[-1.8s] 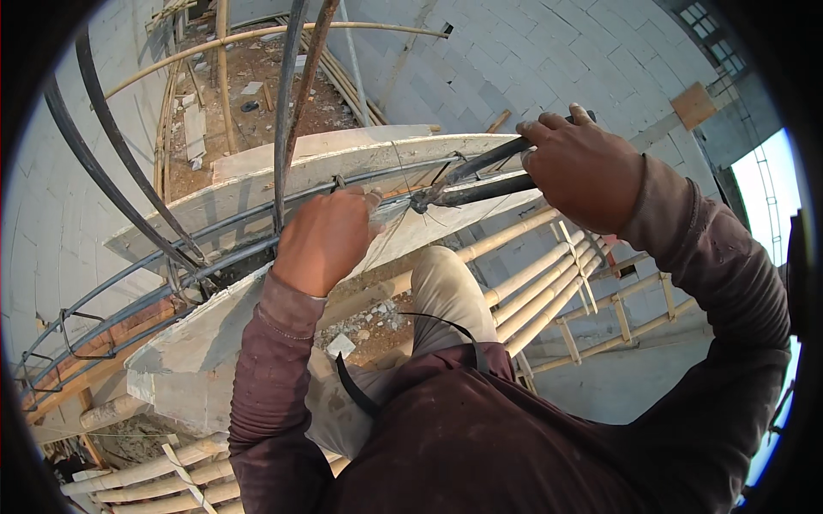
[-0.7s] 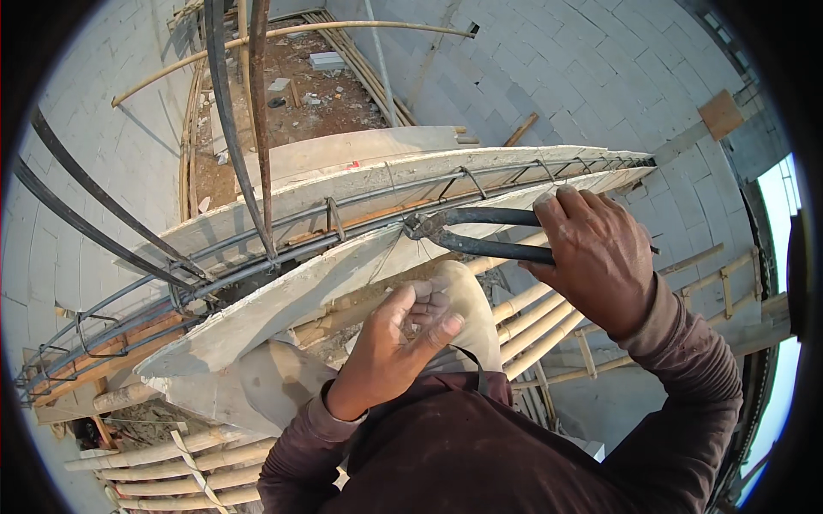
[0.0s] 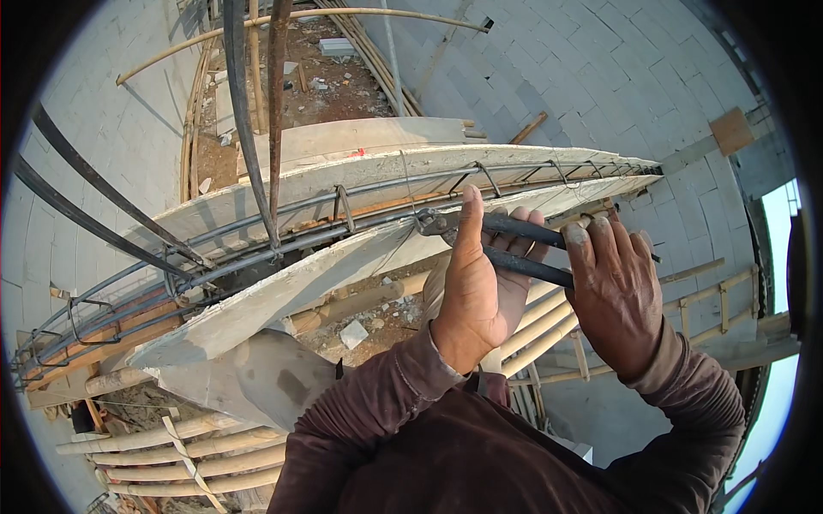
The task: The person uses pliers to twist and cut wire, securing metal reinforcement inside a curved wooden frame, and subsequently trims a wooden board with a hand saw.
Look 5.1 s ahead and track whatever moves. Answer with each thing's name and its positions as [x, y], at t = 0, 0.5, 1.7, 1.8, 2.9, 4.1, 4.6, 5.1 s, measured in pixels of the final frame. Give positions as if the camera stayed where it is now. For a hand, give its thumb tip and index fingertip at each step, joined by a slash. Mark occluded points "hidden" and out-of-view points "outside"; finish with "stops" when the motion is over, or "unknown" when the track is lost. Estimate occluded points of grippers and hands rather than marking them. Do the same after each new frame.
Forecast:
black long-handled pliers: [502, 244] [503, 249] [516, 232] [517, 213] [467, 137] [461, 138] [448, 137] [445, 137]
left hand: [458, 196]/[504, 222] [442, 203]/[495, 219] [285, 317]/[312, 300] [276, 321]/[303, 302] [238, 327]/[271, 310] [226, 325]/[254, 317] [200, 316]/[238, 322] [197, 306]/[232, 311]
right hand: [575, 269]/[580, 244] [573, 286]/[575, 265] [537, 312]/[544, 300] [530, 290]/[543, 282] [485, 195]/[509, 192] [484, 196]/[506, 191] [477, 197]/[501, 186] [469, 198]/[485, 184]

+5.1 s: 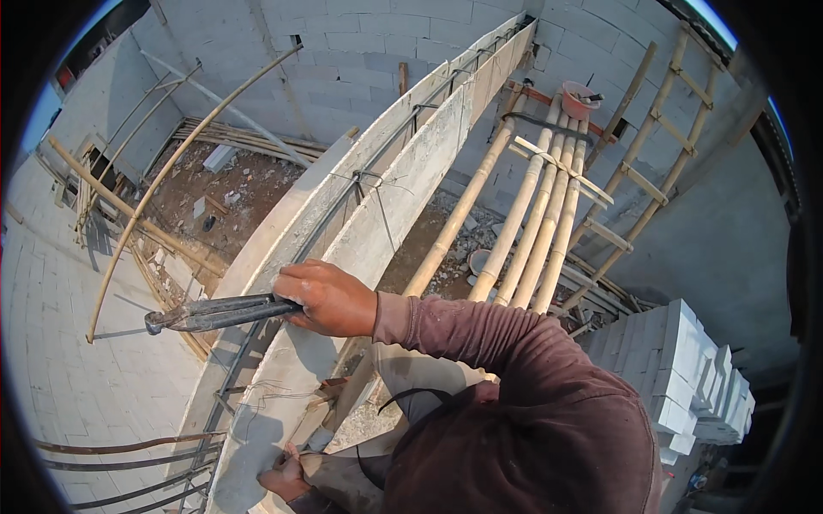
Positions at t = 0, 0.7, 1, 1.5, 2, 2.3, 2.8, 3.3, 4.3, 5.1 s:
black long-handled pliers: [221, 312] [239, 289] [245, 263] [401, 205] [495, 309] [502, 335] [490, 331] hidden hidden hidden
thin metal tie wire: [247, 388] [247, 388] [247, 388] [247, 388] [256, 389] [261, 393] [250, 391] [245, 406] [217, 374] [260, 386]
left hand: [249, 470]/[277, 453] [287, 450]/[297, 432] [297, 418]/[301, 404] [299, 397]/[264, 410] [276, 405]/[267, 401] [263, 414]/[257, 407] [273, 406]/[267, 400] [278, 401]/[267, 395] [389, 393]/[387, 386] [315, 405]/[309, 396]
right hand: [289, 318]/[285, 301] [296, 308]/[305, 288] [288, 298]/[313, 284] [396, 267]/[396, 265] [501, 326]/[513, 335] [510, 354]/[516, 352] [486, 337]/[493, 333] [249, 379]/[243, 360] [236, 361]/[255, 351] [277, 372]/[288, 364]

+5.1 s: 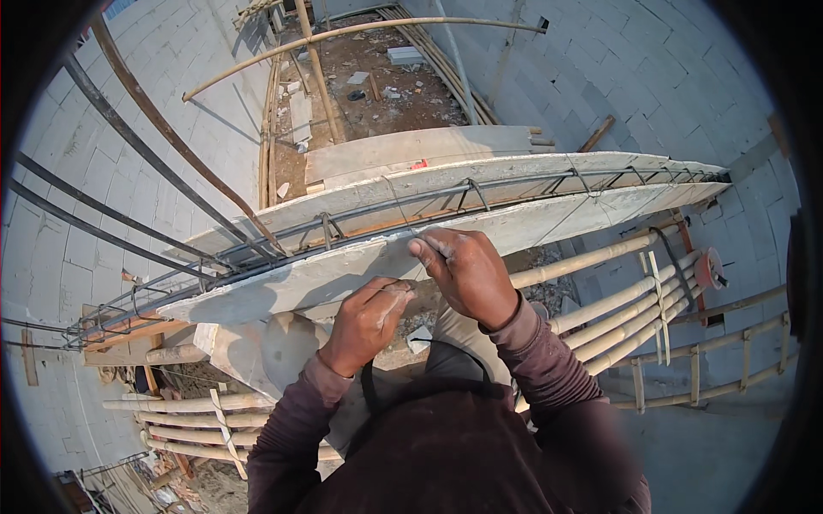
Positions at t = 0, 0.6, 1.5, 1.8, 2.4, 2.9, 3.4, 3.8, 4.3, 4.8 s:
thin metal tie wire: [411, 244] [401, 244] [403, 227] [400, 231] [403, 244] [402, 240] [402, 240] [397, 243] [401, 224] [401, 226]
left hand: [403, 300]/[407, 289] [387, 278]/[395, 263] [404, 293]/[409, 281] [388, 238]/[394, 227] [406, 228]/[392, 216] [402, 227]/[395, 217] [404, 216]/[396, 209] [389, 255]/[395, 229] [387, 249]/[396, 227] [391, 249]/[392, 241]
right hand: [415, 247]/[425, 249] [407, 264]/[409, 261] [413, 238]/[416, 230] [415, 256]/[416, 248] [401, 269]/[411, 269] [402, 265]/[414, 267] [401, 271]/[408, 265] [399, 271]/[405, 263] [420, 248]/[416, 228] [422, 229]/[420, 218]

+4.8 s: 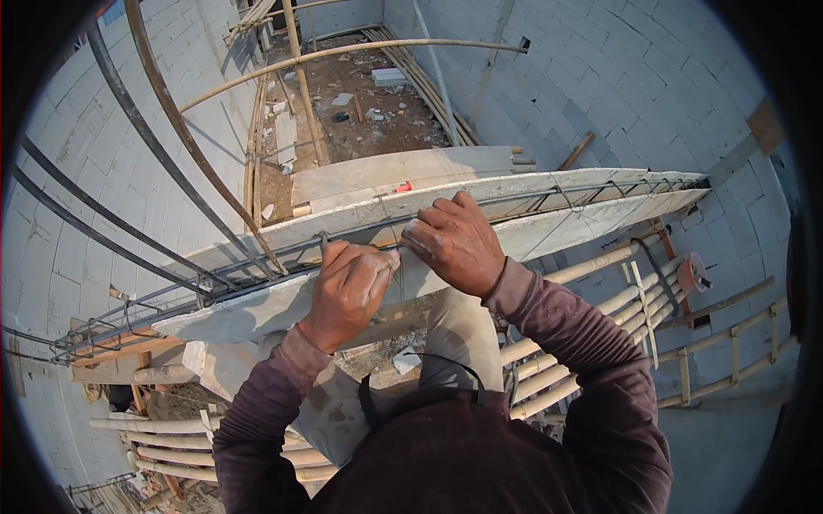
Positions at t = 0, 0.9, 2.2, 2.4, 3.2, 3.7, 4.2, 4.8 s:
left hand: [389, 266]/[391, 258] [403, 241]/[408, 225] [370, 279]/[370, 196] [384, 274]/[376, 194] [391, 268]/[374, 199] [383, 269]/[373, 195] [376, 276]/[369, 197] [394, 272]/[378, 198]
right hand: [417, 247]/[415, 237] [392, 278]/[399, 269] [413, 246]/[408, 240] [410, 250]/[411, 243] [315, 413]/[314, 380] [482, 375]/[484, 376] [491, 418]/[511, 419] [552, 361]/[556, 360]

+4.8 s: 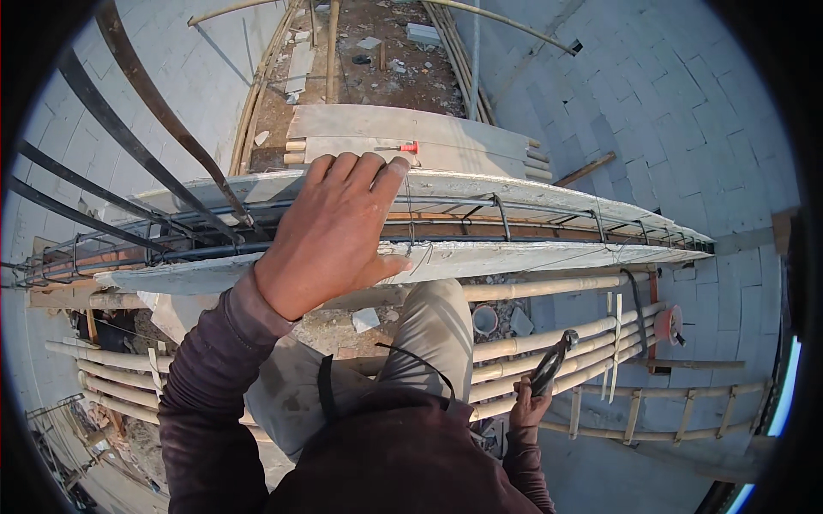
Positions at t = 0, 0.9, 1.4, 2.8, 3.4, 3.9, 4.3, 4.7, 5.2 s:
black long-handled pliers: [550, 364] [530, 230] [500, 237] [515, 301] [509, 296] [511, 272] [506, 304] [503, 280] [519, 276]
left hand: [394, 261]/[400, 165] [405, 253]/[403, 166] [409, 255]/[406, 167] [415, 249]/[410, 176] [415, 244]/[406, 177] [412, 248]/[411, 170] [411, 248]/[408, 169] [403, 245]/[409, 170] [402, 247]/[407, 168]
right hand: [525, 380]/[528, 379] [614, 234]/[603, 207] [578, 235]/[594, 227] [533, 359]/[567, 359] [549, 342]/[587, 346] [579, 322]/[590, 268] [555, 328]/[562, 381] [572, 329]/[587, 279] [570, 334]/[590, 274]

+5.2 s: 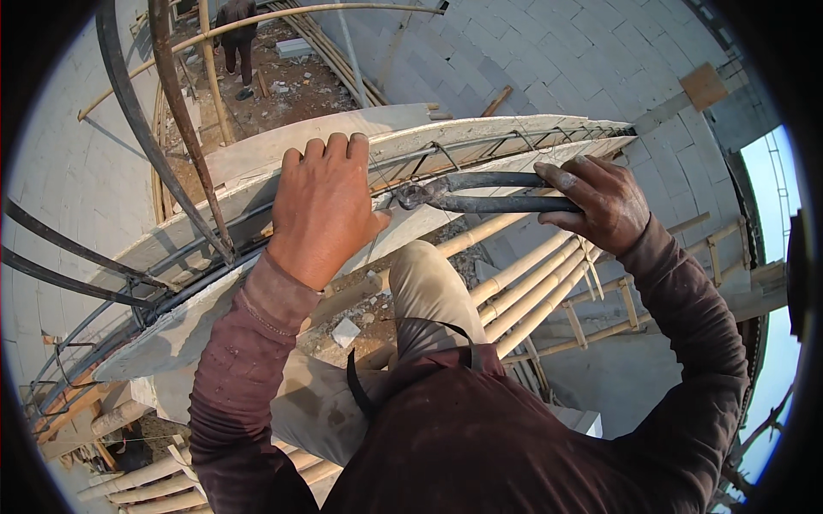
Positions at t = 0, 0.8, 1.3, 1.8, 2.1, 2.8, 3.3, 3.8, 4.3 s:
black long-handled pliers: [484, 193] [483, 198] [484, 203] [483, 206] [479, 200] [521, 160] [523, 266] [488, 321] [479, 331]
left hand: [374, 215]/[354, 144] [375, 215]/[354, 145] [377, 213]/[354, 145] [378, 213]/[352, 144] [377, 214]/[351, 144] [381, 220]/[359, 131] [299, 281]/[279, 205] [214, 327]/[177, 315] [168, 316]/[146, 326]
right hand: [546, 220]/[540, 165] [550, 228]/[554, 173] [540, 226]/[571, 230] [544, 234]/[580, 238] [567, 221]/[565, 215] [592, 195]/[575, 176] [540, 300]/[531, 297] [481, 340]/[483, 340] [466, 354]/[472, 350]

